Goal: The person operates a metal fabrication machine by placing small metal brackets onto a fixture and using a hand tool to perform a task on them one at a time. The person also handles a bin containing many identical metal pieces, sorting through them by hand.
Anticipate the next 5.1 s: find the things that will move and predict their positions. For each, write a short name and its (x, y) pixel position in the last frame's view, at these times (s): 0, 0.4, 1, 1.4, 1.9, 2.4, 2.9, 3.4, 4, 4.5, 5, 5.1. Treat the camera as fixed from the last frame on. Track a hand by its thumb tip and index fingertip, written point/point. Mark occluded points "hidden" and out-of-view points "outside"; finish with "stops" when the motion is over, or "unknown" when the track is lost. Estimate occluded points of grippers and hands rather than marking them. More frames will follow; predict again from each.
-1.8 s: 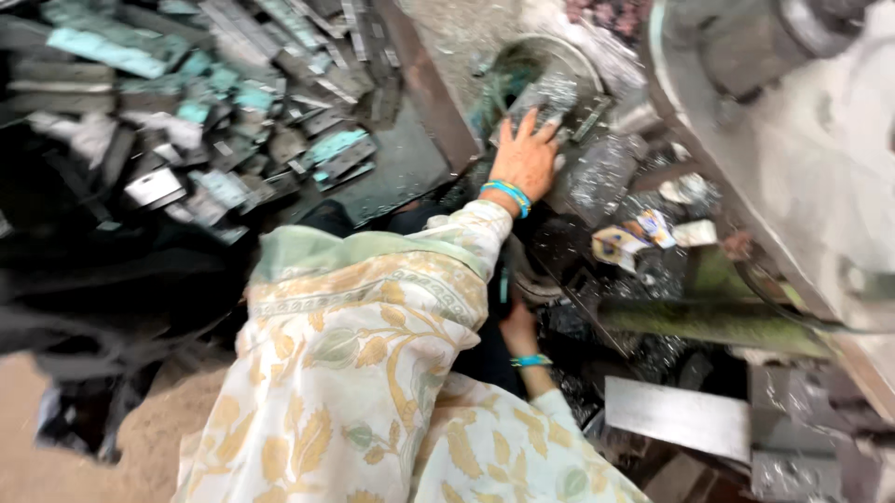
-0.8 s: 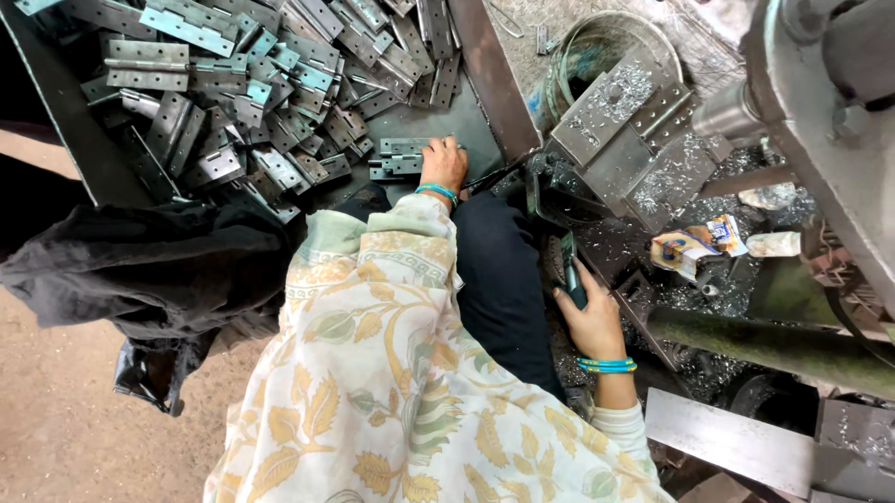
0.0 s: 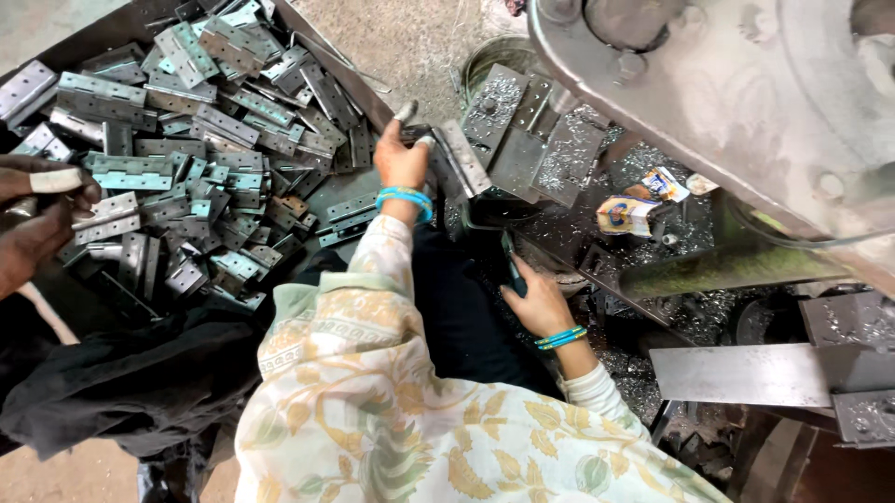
steel hinge: (463, 158) (520, 155) (524, 148) (522, 137) (529, 113) (534, 110) (528, 114) (527, 123) (525, 128) (520, 138) (509, 149) (511, 153)
machine lever with black grip: (513, 265) (515, 266) (510, 266) (502, 277) (511, 269) (507, 279) (499, 287) (504, 275) (502, 278) (494, 289) (503, 279) (507, 278)
left hand: (425, 137)/(412, 104) (498, 185)/(495, 168) (513, 184)/(511, 179) (506, 176)/(507, 168) (510, 174)/(511, 165) (519, 160)/(519, 153) (519, 154)/(519, 145) (518, 162)/(516, 157) (515, 165)/(512, 156) (513, 153)/(506, 139) (493, 183)/(482, 171) (491, 196)/(477, 188)
right hand: (503, 290)/(514, 252) (506, 289)/(515, 251) (506, 297)/(520, 255) (501, 312)/(512, 269) (508, 297)/(525, 255) (497, 307)/(520, 270) (502, 310)/(514, 276) (506, 306)/(518, 266) (499, 310)/(511, 275) (477, 319)/(496, 280) (483, 313)/(497, 284) (487, 312)/(505, 272)

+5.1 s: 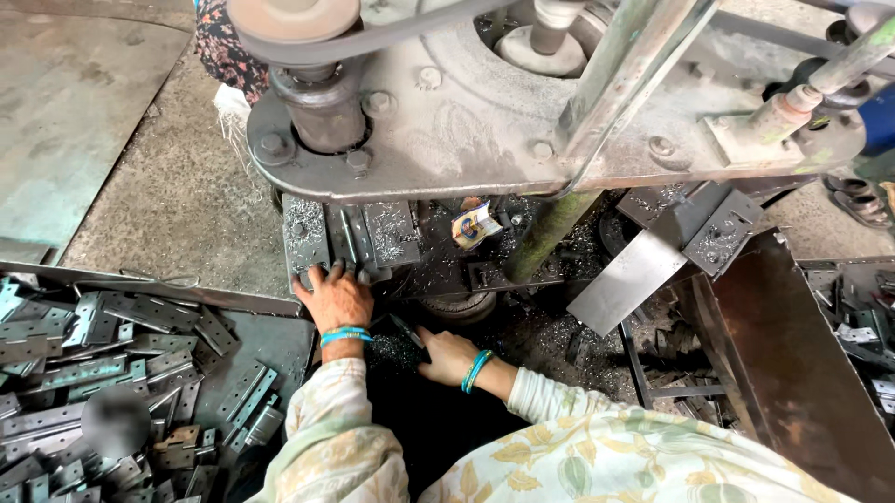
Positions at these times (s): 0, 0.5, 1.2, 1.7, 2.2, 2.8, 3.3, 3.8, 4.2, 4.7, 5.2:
steel hinge: (350, 238) (349, 253) (382, 266) (372, 256) (370, 243) (370, 219) (368, 212) (367, 208) (364, 202) (361, 196) (353, 198)
machine lever with black grip: (407, 335) (406, 339) (431, 342) (431, 342) (409, 312) (435, 336) (429, 331) (429, 323) (433, 331) (433, 333) (421, 318)
left hand: (364, 275)/(350, 276) (352, 295)/(346, 276) (352, 278)/(346, 266) (377, 276)/(362, 268) (390, 267)/(375, 257) (379, 255)/(375, 245) (377, 244)/(374, 235) (376, 242)/(374, 235) (374, 234)/(367, 224) (379, 224)/(367, 212) (365, 240)/(351, 230)
right hand: (423, 367)/(419, 323) (421, 367)/(418, 323) (401, 281)/(406, 258) (406, 284)/(388, 269) (432, 325)/(417, 286) (458, 365)/(451, 322) (453, 361)/(442, 319) (455, 349)/(446, 312) (455, 356)/(442, 315) (459, 357)/(445, 316) (447, 328)/(441, 299)

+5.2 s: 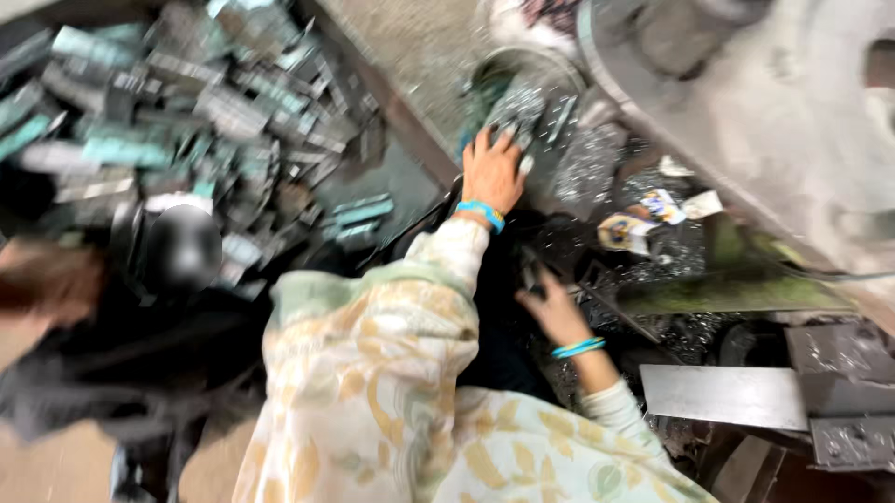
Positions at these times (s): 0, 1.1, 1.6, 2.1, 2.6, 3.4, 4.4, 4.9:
steel hinge: (362, 208) (362, 208) (362, 208) (362, 208) (362, 208) (362, 208) (376, 193) (367, 202)
machine lever with black grip: (530, 272) (548, 257) (553, 277) (558, 267) (582, 245) (582, 245) (582, 245) (556, 251)
small black mobile phone: hidden hidden hidden hidden hidden (601, 282) (665, 234) (665, 234)
left hand: (526, 167)/(520, 149) (391, 238)/(384, 222) (380, 227)/(367, 204) (378, 219)/(355, 191) (532, 251)/(514, 180) (570, 339)/(601, 302) (374, 204)/(371, 187) (375, 205)/(376, 194)
right hand: (524, 295)/(535, 267) (596, 252)/(553, 246) (589, 266)/(550, 267) (576, 270)/(542, 279) (585, 287)/(562, 268) (641, 296)/(622, 279) (645, 283)/(661, 260) (527, 274)/(540, 232)

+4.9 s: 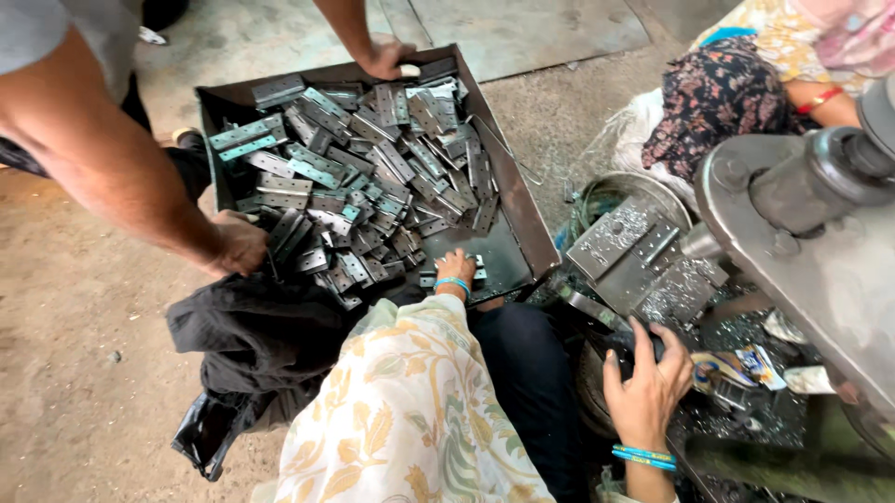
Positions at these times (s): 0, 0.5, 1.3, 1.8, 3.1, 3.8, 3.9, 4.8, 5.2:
steel hinge: (463, 268) (459, 271) (448, 265) (442, 265) (448, 258) (451, 260) (453, 259) (443, 265) (468, 275)
machine lever with black grip: (636, 345) (630, 352) (628, 365) (639, 366) stops
left hand: (469, 272)/(473, 264) (469, 269)/(472, 246) (445, 269)/(427, 243) (444, 272)/(425, 249) (448, 269)/(428, 244) (448, 268)/(431, 245) (448, 267)/(430, 244) (433, 277)/(426, 252) (455, 289)/(447, 260)
right hand: (606, 355)/(627, 322) (607, 363)/(622, 331) (612, 375)/(619, 353) (620, 376)/(627, 357) (621, 380)/(628, 357) (625, 370)/(631, 351) (627, 369)/(632, 350) (618, 377)/(628, 350) (619, 378)/(628, 353)

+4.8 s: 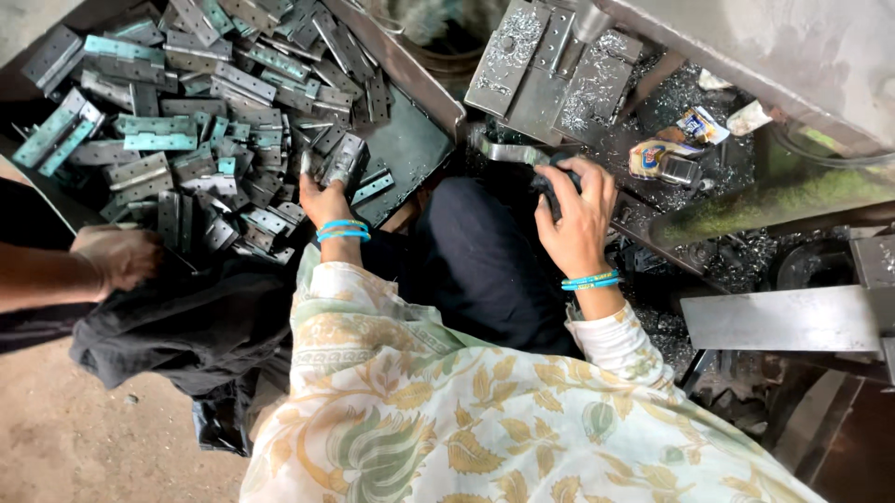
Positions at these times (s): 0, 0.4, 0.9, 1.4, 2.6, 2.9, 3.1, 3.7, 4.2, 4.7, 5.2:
steel hinge: (341, 161) (371, 160) (359, 164) (351, 165) (356, 154) (354, 151) (356, 151) (413, 100) (542, 89) stops
left hand: (339, 179)/(317, 156) (367, 181)/(343, 154) (351, 183)/(326, 157) (347, 183)/(324, 156) (352, 168)/(321, 145) (353, 168)/(322, 145) (354, 167)/(325, 143) (392, 113)/(359, 74) (517, 127)/(534, 104) (521, 129)/(535, 107) (544, 155)/(557, 116)

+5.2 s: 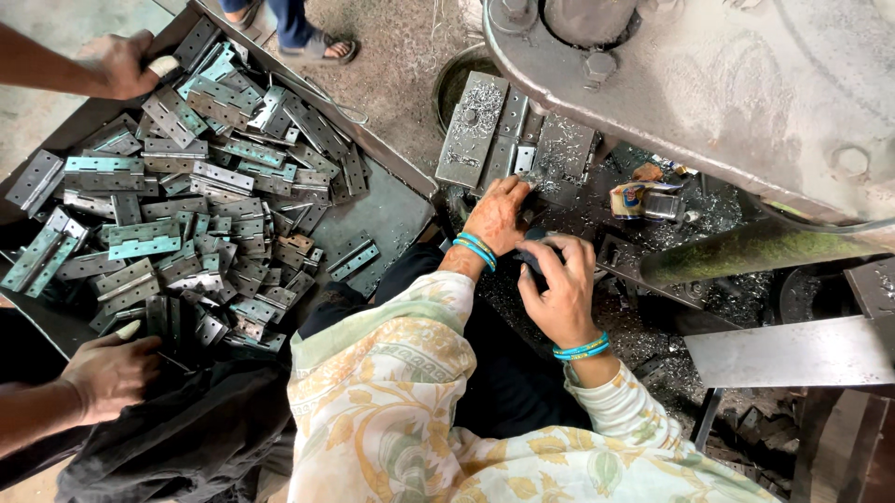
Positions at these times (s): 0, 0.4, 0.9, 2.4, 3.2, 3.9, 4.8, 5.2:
steel hinge: (515, 158) (519, 145) (517, 125) (515, 125) (533, 128) (509, 113) (525, 110) (521, 121)
machine lever with black grip: (537, 261) (538, 259) (537, 245) (529, 235) (534, 251) (516, 289) (524, 283) (516, 296)
left hand: (520, 224)/(528, 187) (511, 211)/(507, 179) (506, 204)/(497, 173) (499, 193)/(499, 171) (505, 193)/(504, 181) (498, 178)/(495, 169) (504, 159)/(506, 147) (506, 159)/(507, 145)
right hand: (526, 268)/(522, 245) (526, 271)/(523, 245) (525, 245)/(524, 225) (519, 252)/(529, 214) (526, 260)/(551, 220) (514, 327)/(535, 286) (529, 333)/(543, 279) (534, 327)/(531, 291)

